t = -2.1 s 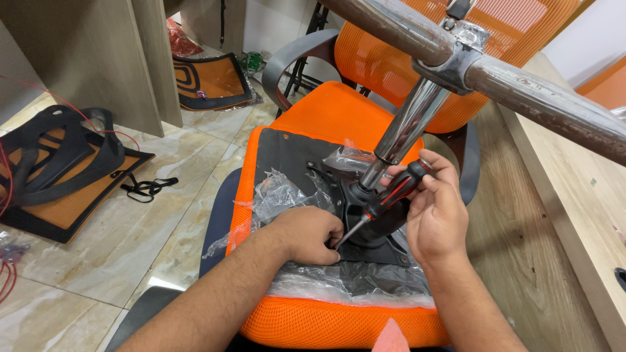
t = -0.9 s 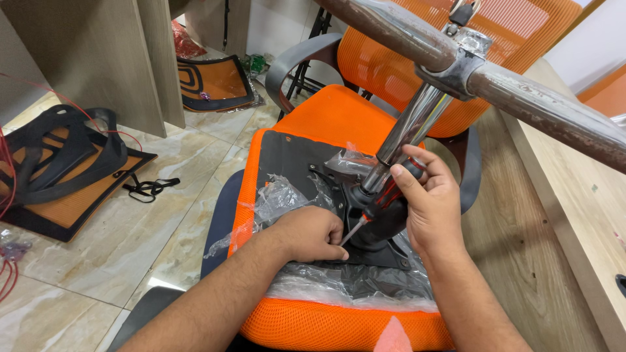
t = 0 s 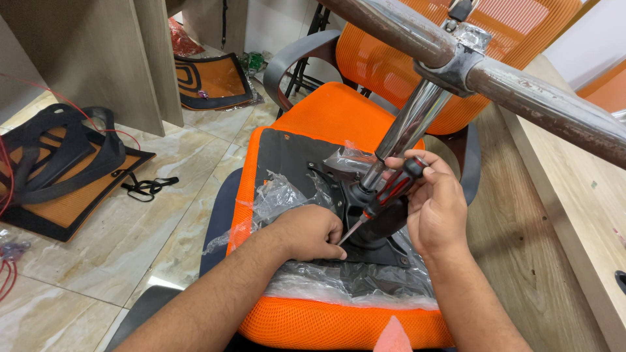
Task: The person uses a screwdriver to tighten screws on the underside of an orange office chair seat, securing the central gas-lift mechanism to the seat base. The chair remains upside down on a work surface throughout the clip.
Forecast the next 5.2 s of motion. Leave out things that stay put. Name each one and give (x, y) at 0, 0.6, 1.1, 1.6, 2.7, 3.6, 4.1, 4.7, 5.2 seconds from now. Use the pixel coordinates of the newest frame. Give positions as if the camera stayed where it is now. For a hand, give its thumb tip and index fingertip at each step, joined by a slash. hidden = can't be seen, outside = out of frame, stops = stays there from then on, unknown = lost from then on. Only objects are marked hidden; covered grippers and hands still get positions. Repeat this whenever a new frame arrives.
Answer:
left hand: (339, 260)/(323, 251) (336, 262)/(325, 249) (339, 263)/(323, 248) (332, 265)/(331, 253) (333, 265)/(330, 251) (332, 265)/(329, 248) (333, 265)/(330, 250) (333, 266)/(329, 249) (348, 246)/(354, 237)
right hand: (430, 170)/(412, 155) (428, 167)/(410, 152) (431, 174)/(410, 158) (437, 167)/(414, 154) (423, 164)/(408, 146) (412, 174)/(420, 159) (424, 174)/(418, 155) (409, 167)/(421, 154) (413, 164)/(406, 142)

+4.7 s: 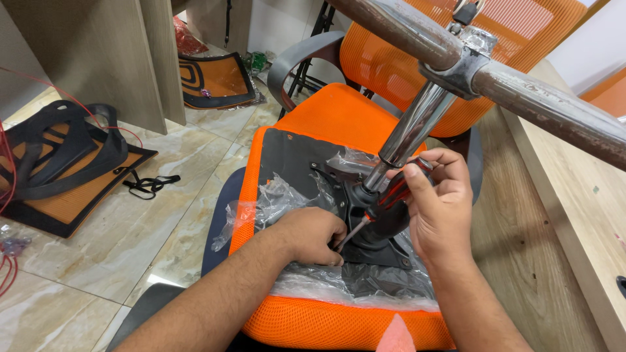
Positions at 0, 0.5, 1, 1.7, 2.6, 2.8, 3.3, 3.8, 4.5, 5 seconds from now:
red and black screwdriver: (390, 197) (383, 186) (388, 193) (383, 187) (391, 194) (392, 193) (396, 198) (398, 206) stops
left hand: (335, 266)/(331, 249) (350, 246)/(356, 238) (359, 244)/(350, 234) (358, 240)/(339, 229) (358, 244)/(344, 233) (361, 237)/(355, 233) (359, 242)/(350, 236) (359, 244)/(350, 237) (356, 246)/(346, 237) (355, 250)/(344, 238)
right hand: (412, 168)/(424, 155) (415, 164)/(409, 143) (400, 172)/(401, 147) (399, 174)/(396, 153) (401, 175)/(402, 161) (404, 173)/(402, 160) (418, 171)/(406, 155) (404, 188)/(413, 170) (387, 205)/(396, 191) (390, 203)/(396, 193)

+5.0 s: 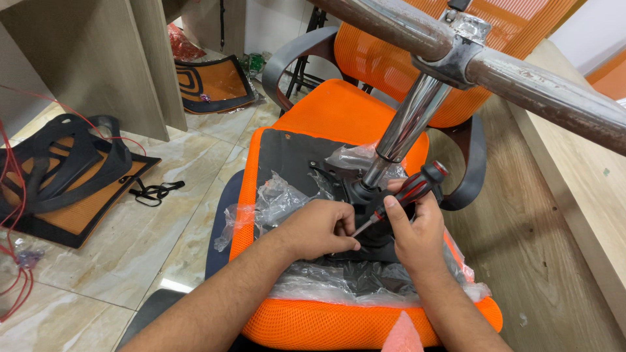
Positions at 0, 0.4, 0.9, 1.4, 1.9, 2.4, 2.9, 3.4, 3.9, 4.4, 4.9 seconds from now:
red and black screwdriver: (399, 198) (403, 198) (399, 199) (398, 201) (391, 194) (390, 193) (398, 193) (396, 191) (403, 197) (410, 206) (399, 198)
left hand: (356, 249)/(345, 237) (355, 245)/(352, 239) (352, 250)/(344, 243) (336, 257)/(339, 243) (333, 264)/(332, 247) (332, 259)/(332, 246) (337, 258)/(338, 247) (344, 251)/(344, 244) (349, 249)/(347, 240) (352, 254)/(341, 243) (355, 249)/(344, 241)
right hand: (389, 200)/(395, 189) (391, 198)/(401, 183) (403, 191)/(402, 182) (394, 200)/(406, 181) (382, 197)/(415, 160) (387, 201)/(418, 168) (394, 195)/(427, 167) (396, 198)/(423, 167) (388, 200)/(404, 172) (399, 198)/(408, 194) (368, 205)/(385, 188)

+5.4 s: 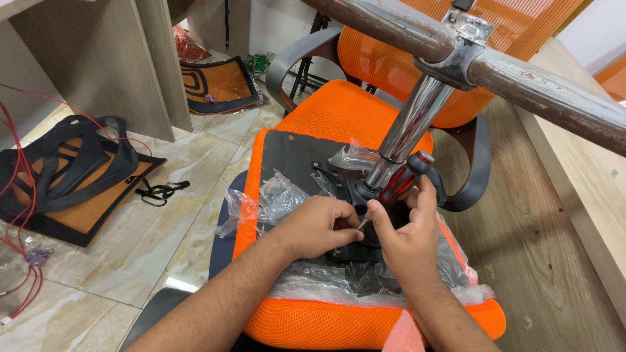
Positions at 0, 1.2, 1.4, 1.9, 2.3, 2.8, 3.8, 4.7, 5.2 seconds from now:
red and black screwdriver: (393, 188) (401, 197) (401, 196) (397, 195) (394, 198) (395, 197) (399, 200) (396, 200) (403, 202)
left hand: (360, 240)/(352, 235) (364, 240)/(357, 229) (363, 239)/(362, 233) (361, 242)/(348, 235) (342, 264)/(337, 243) (332, 258)/(334, 248) stops
right hand: (371, 205)/(410, 167) (377, 205)/(409, 177) (377, 205)/(414, 173) (377, 207)/(415, 171) (369, 208)/(402, 173) (377, 208)/(415, 171) (385, 209)/(425, 170) (390, 208)/(436, 167) (404, 213)/(448, 169)

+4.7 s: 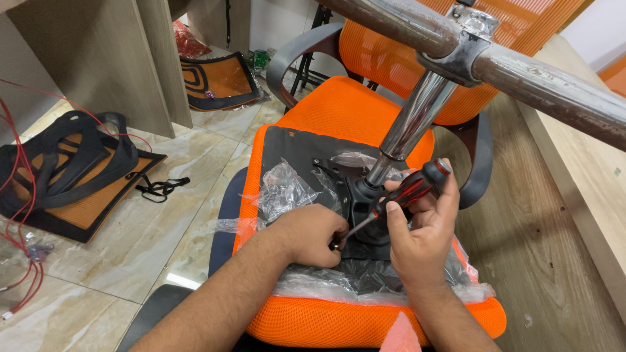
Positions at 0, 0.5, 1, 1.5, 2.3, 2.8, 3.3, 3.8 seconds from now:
red and black screwdriver: (399, 198) (406, 200) (425, 201) (423, 201) (412, 202) (409, 199) stops
left hand: (333, 257)/(336, 246) (334, 252)/(336, 243) (340, 244)/(337, 237) (337, 246)/(349, 236) (334, 254)/(339, 239) (335, 255)/(339, 240) (335, 254)/(337, 241) (339, 258)/(333, 245)
right hand: (393, 205)/(440, 164) (407, 210)/(452, 166) (429, 205)/(486, 176) (425, 207)/(479, 172) (408, 208)/(456, 171) (401, 205)/(455, 169) (395, 200)/(442, 168) (404, 200)/(450, 169)

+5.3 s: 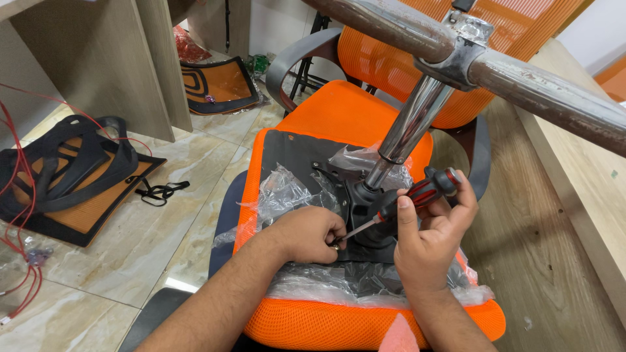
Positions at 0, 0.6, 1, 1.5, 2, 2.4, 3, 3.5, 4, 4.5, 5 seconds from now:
red and black screwdriver: (405, 201) (405, 202) (388, 187) (384, 184) (390, 192) (388, 187) (390, 191) (390, 192) (389, 191) stops
left hand: (328, 256)/(338, 247) (335, 256)/(343, 242) (334, 255)/(348, 239) (335, 256)/(348, 246) (334, 255)/(347, 243) (338, 264)/(348, 242) (331, 255)/(341, 244) (331, 258)/(334, 246) stops
right hand: (403, 201)/(451, 174) (398, 199)/(449, 170) (385, 194)/(409, 153) (385, 192)/(385, 161) (383, 198)/(391, 168) (382, 198)/(393, 161) (383, 198)/(400, 160) (388, 197)/(390, 171) (381, 191)/(393, 167) (381, 194)/(391, 171) (375, 196)/(385, 175)

